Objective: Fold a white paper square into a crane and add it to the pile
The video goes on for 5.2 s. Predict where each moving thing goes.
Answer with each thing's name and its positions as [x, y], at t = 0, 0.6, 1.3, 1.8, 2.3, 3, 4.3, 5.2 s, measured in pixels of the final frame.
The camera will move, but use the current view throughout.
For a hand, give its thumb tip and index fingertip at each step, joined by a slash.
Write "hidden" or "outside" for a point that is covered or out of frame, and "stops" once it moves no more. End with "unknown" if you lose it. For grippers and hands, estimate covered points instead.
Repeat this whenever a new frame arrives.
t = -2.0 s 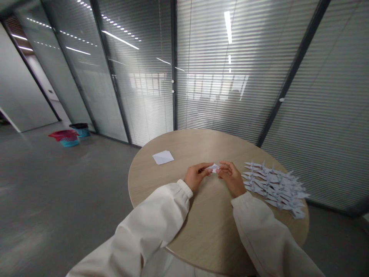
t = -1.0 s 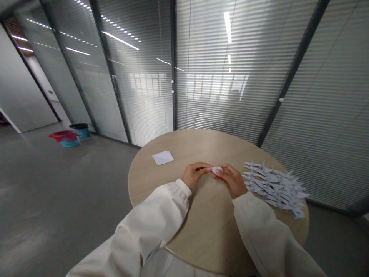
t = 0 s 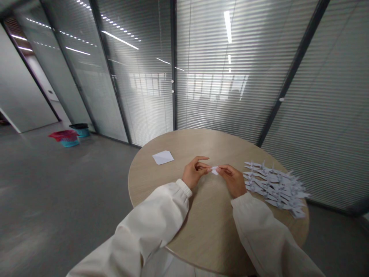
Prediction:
partly folded white paper crane: [214, 170] [214, 171] [215, 170] [216, 173] [215, 173] [215, 174] [213, 172] [211, 177]
left hand: [212, 170]/[208, 159] [214, 172]/[213, 173] [212, 171]/[213, 168] [211, 172]/[214, 170] [208, 167]/[212, 170] [213, 171]/[210, 179] [213, 172]/[211, 181] [212, 172]/[211, 178]
right hand: [218, 169]/[217, 168] [217, 170]/[216, 169] [220, 168]/[218, 168] [216, 172]/[214, 174] [216, 171]/[214, 174] [216, 171]/[214, 174] [216, 171]/[214, 173] [213, 177]/[216, 183]

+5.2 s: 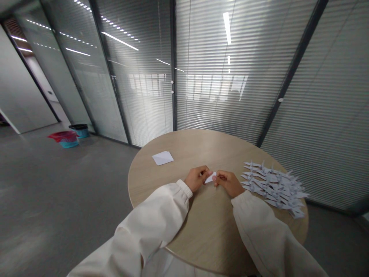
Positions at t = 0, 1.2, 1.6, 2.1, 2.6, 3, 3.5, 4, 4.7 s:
left hand: [212, 172]/[210, 178] [213, 173]/[212, 176] [213, 172]/[212, 176] [213, 170]/[212, 173] [212, 169]/[210, 167] [212, 167]/[211, 166] [210, 167]/[209, 165] [211, 169]/[211, 166] [211, 169]/[212, 167]
right hand: [212, 178]/[216, 183] [211, 180]/[211, 186] [211, 177]/[211, 186] [209, 180]/[209, 185] [209, 180]/[211, 185] [210, 181]/[211, 187] [211, 180]/[210, 173] [212, 180]/[209, 175] [211, 181]/[210, 176]

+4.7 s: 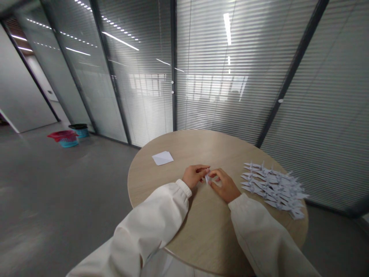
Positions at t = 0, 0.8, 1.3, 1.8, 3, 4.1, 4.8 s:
right hand: [210, 182]/[209, 177] [217, 172]/[215, 173] [211, 175]/[212, 176] [211, 177]/[212, 179] [217, 172]/[214, 176] [219, 171]/[214, 162] [220, 174]/[214, 169]

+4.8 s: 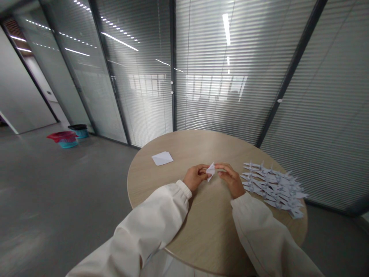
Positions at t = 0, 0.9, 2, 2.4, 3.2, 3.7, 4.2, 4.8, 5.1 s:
partly folded white paper crane: [210, 171] [210, 171] [214, 180] [214, 177] [214, 178] [215, 176] [215, 174] [212, 173] [210, 172]
left hand: [213, 176]/[213, 169] [208, 165]/[211, 163] [214, 180]/[213, 162] [216, 185]/[212, 162] [213, 176]/[212, 170] [211, 174]/[212, 174] [213, 175]/[213, 173] [212, 172]/[210, 173] [211, 170]/[207, 171]
right hand: [220, 173]/[214, 169] [226, 181]/[210, 170] [214, 175]/[214, 176] [215, 173]/[215, 174] [215, 174]/[214, 176] [213, 176]/[214, 180] [213, 178]/[212, 181] [211, 179]/[212, 178] [212, 177]/[213, 172]

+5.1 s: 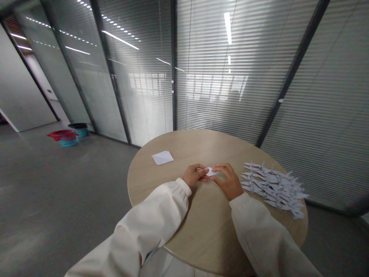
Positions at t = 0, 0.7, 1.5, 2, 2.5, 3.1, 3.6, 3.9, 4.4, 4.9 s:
left hand: [211, 169]/[207, 171] [212, 173]/[212, 174] [212, 173]/[213, 172] [212, 174]/[213, 172] [213, 174]/[213, 172] [214, 177]/[213, 173] [214, 176]/[211, 172] [213, 176]/[210, 172] [211, 177]/[210, 170] [210, 174]/[209, 170]

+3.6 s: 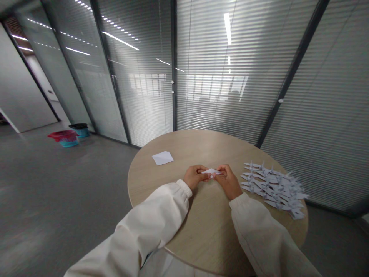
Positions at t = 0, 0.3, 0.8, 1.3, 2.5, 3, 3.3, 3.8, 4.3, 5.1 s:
left hand: [214, 176]/[211, 173] [213, 176]/[210, 173] [211, 177]/[210, 170] [210, 174]/[209, 170] [215, 175]/[213, 180] [211, 172]/[212, 177] stops
right hand: [215, 174]/[218, 170] [212, 176]/[217, 167] [213, 177]/[217, 168] [215, 175]/[212, 167] [216, 174]/[213, 174] [218, 173]/[211, 173] [218, 175]/[210, 173] [217, 177]/[208, 175] [215, 172]/[214, 174] [217, 171]/[215, 174]

